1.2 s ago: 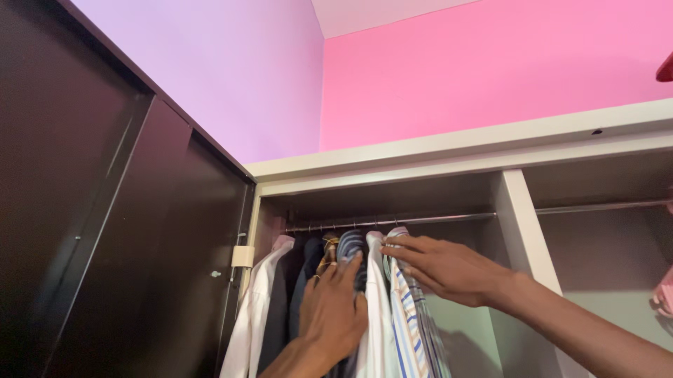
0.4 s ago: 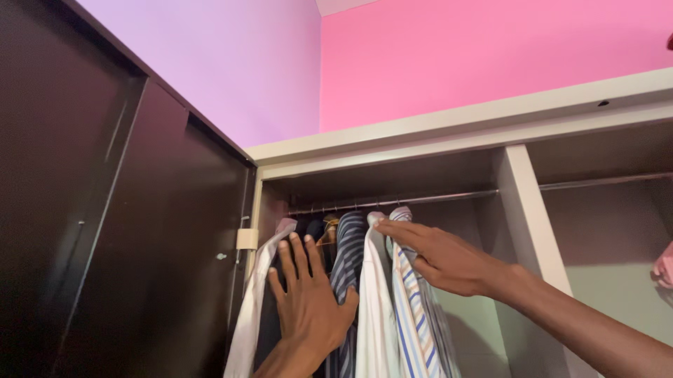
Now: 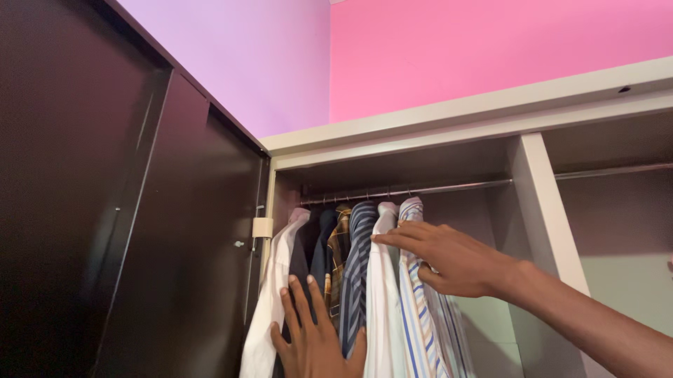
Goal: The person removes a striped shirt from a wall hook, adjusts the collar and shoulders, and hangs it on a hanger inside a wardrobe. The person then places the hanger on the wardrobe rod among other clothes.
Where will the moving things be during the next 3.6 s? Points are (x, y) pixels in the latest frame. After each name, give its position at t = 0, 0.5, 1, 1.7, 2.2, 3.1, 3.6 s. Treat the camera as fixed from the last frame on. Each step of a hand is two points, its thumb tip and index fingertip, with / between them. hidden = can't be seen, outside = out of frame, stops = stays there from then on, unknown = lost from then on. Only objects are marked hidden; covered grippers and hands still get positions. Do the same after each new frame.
white shirt with blue and orange stripes: (423, 299) (431, 304) (436, 299) (439, 313) (437, 328) (428, 354) (421, 367)
left hand: (357, 331)/(307, 279) (351, 247)/(306, 212) (356, 258)/(313, 236) (364, 264)/(319, 236) (357, 262)/(317, 214) (364, 265)/(312, 209) (353, 276)/(290, 207)
right hand: (429, 270)/(374, 235) (408, 260)/(386, 232) (419, 267)/(404, 226) (425, 281)/(417, 235) (408, 261)/(406, 207) (399, 269)/(378, 212) (395, 265)/(382, 210)

